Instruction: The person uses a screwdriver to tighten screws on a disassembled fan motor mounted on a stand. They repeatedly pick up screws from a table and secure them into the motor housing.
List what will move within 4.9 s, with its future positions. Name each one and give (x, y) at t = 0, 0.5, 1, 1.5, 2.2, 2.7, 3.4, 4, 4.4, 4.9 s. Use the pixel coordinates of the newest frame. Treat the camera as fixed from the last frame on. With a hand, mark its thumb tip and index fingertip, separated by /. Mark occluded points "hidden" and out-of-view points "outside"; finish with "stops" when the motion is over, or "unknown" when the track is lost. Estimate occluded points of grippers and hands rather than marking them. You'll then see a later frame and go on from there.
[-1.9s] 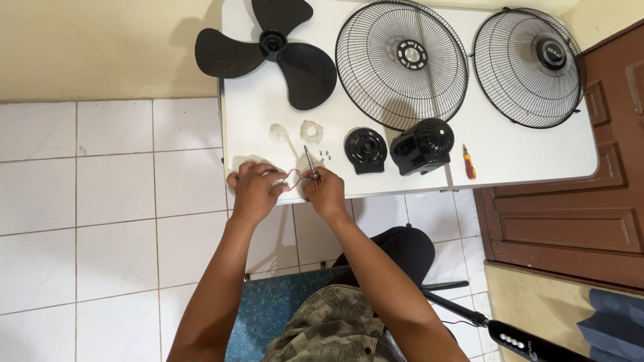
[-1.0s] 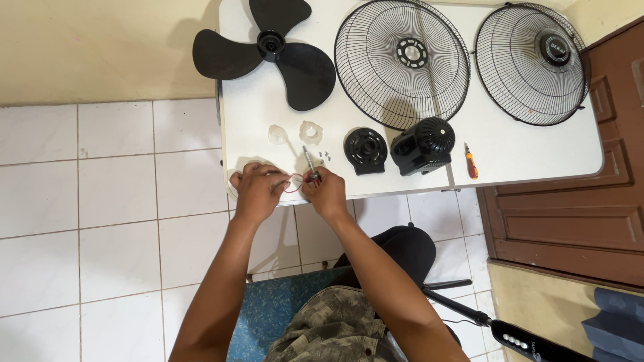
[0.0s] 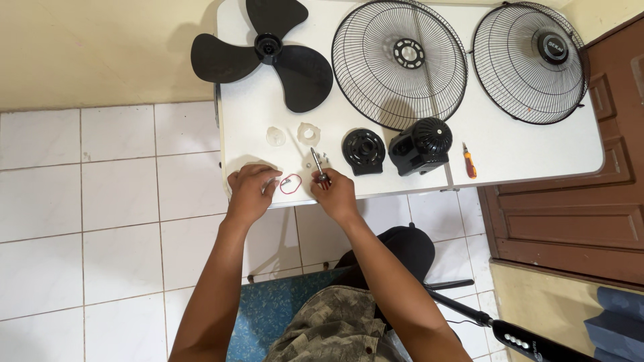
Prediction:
red and white screwdriver: (321, 173) (364, 186) (444, 245) (530, 316) outside outside outside outside outside outside
left hand: (276, 185)/(281, 176) (331, 183)/(333, 169) (441, 216)/(436, 220) (535, 269)/(529, 273) outside outside outside outside outside outside
right hand: (312, 184)/(315, 178) (359, 198)/(358, 183) (436, 245)/(447, 241) (523, 318)/(525, 313) outside outside outside outside outside outside

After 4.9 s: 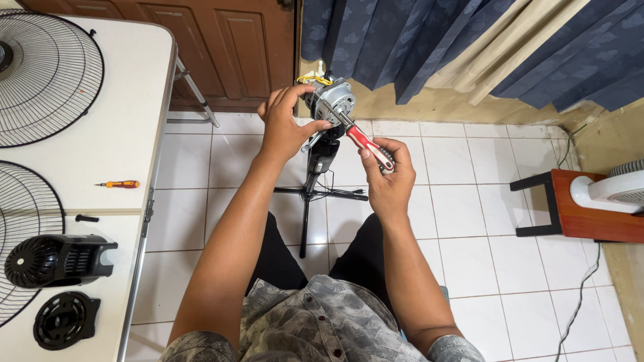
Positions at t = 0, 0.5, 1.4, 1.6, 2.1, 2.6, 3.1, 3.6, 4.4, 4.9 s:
red and white screwdriver: (363, 142) (362, 138) (382, 136) (382, 131) (379, 128) (379, 130) (380, 123) (379, 119) stops
left hand: (331, 128)/(314, 92) (332, 131)/(315, 93) (321, 114)/(320, 107) (319, 112)/(318, 106) (314, 111)/(314, 104) (313, 114)/(313, 105) (314, 116)/(315, 105) (314, 115)/(315, 107) stops
right hand: (364, 150)/(373, 143) (369, 142)/(378, 139) (405, 131)/(401, 136) (401, 133)/(407, 130) (399, 130)/(405, 125) (398, 139)/(406, 124) (401, 127)/(408, 114) (391, 133)/(401, 109) (387, 129)/(393, 110) (384, 128)/(387, 110)

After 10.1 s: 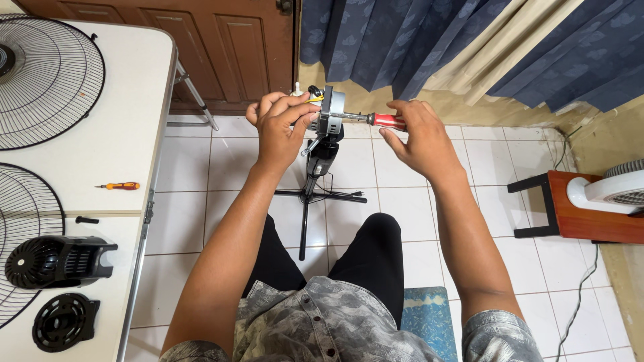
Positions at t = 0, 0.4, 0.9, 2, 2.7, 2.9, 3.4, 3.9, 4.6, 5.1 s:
red and white screwdriver: (379, 120) (380, 124) (379, 127) (380, 120) (377, 118) (376, 118) (377, 121) (371, 124) stops
silver fan motor: (326, 111) (327, 112) (327, 112) (326, 111) (324, 110) (323, 110) (322, 106) (317, 102) stops
left hand: (318, 116)/(316, 109) (317, 116)/(317, 110) (317, 116)/(317, 111) (318, 120)/(316, 110) (316, 116)/(314, 109) (315, 114)/(313, 108) (312, 112)/(310, 106) (303, 104)/(304, 99) stops
right hand: (382, 132)/(390, 107) (382, 133)/(390, 119) (381, 137)/(391, 123) (382, 130)/(394, 113) (379, 126)/(388, 110) (380, 128)/(386, 112) (380, 132)/(386, 117) (372, 135)/(377, 120) (370, 136)/(373, 121) (368, 132)/(377, 114)

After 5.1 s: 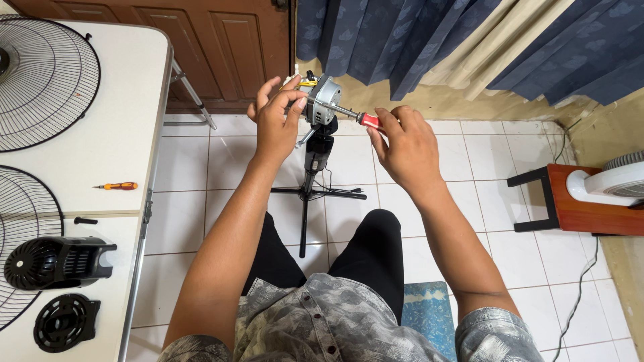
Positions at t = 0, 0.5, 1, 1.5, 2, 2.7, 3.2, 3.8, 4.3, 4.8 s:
red and white screwdriver: (368, 120) (364, 124) (364, 126) (367, 128) (367, 128) (367, 127) (359, 140) (321, 175) (253, 215) (140, 231)
silver fan motor: (320, 99) (318, 98) (318, 98) (317, 97) (318, 94) (329, 112) stops
metal motor bolt: hidden hidden hidden hidden hidden hidden (313, 115) (277, 153) (211, 192) (97, 246)
left hand: (306, 100)/(307, 99) (305, 101)/(305, 99) (303, 100)/(304, 98) (302, 96)/(301, 94) (299, 93)/(297, 92) (297, 102)/(295, 97) (289, 112)/(309, 115) (264, 146)/(269, 143) (201, 196)/(208, 189) (83, 252)/(96, 241)
right hand: (369, 130)/(377, 111) (363, 132)/(369, 123) (363, 132)/(366, 122) (365, 133)/(368, 123) (365, 132)/(368, 123) (364, 132)/(367, 121) (356, 145)/(360, 134) (318, 180)/(318, 169) (249, 221)/(252, 211) (134, 241)/(138, 225)

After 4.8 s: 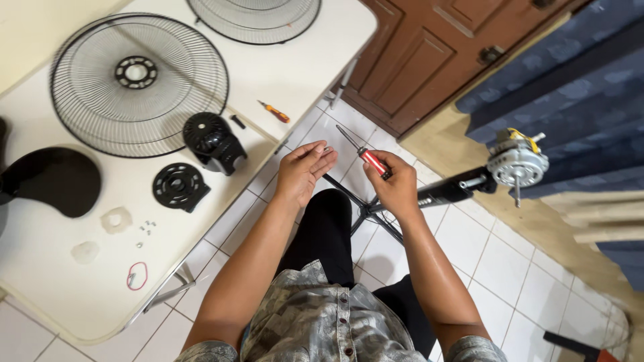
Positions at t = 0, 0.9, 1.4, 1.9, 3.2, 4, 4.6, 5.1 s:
red and white screwdriver: (370, 159) (261, 87) (259, 85) (274, 99) stops
metal motor bolt: (326, 150) (234, 126) (235, 124) (244, 128) (121, 222) (115, 232) (127, 231) (126, 241)
red rubber band: (137, 276) (137, 276) (137, 276) (137, 276) (137, 276) (137, 276) (157, 221) (158, 221)
left hand: (319, 148)/(324, 146) (224, 109)/(246, 105) (223, 109)/(246, 106) (229, 120)/(250, 109) (119, 228)/(133, 223) (122, 241)/(119, 233) (118, 249)/(112, 244) (118, 249)/(115, 244)
right hand: (366, 164)/(371, 153) (266, 98)/(265, 83) (263, 99)/(265, 80) (256, 122)/(251, 106) (126, 223)/(128, 217) (121, 232)/(123, 225) (132, 231)/(133, 225) (132, 241)/(129, 236)

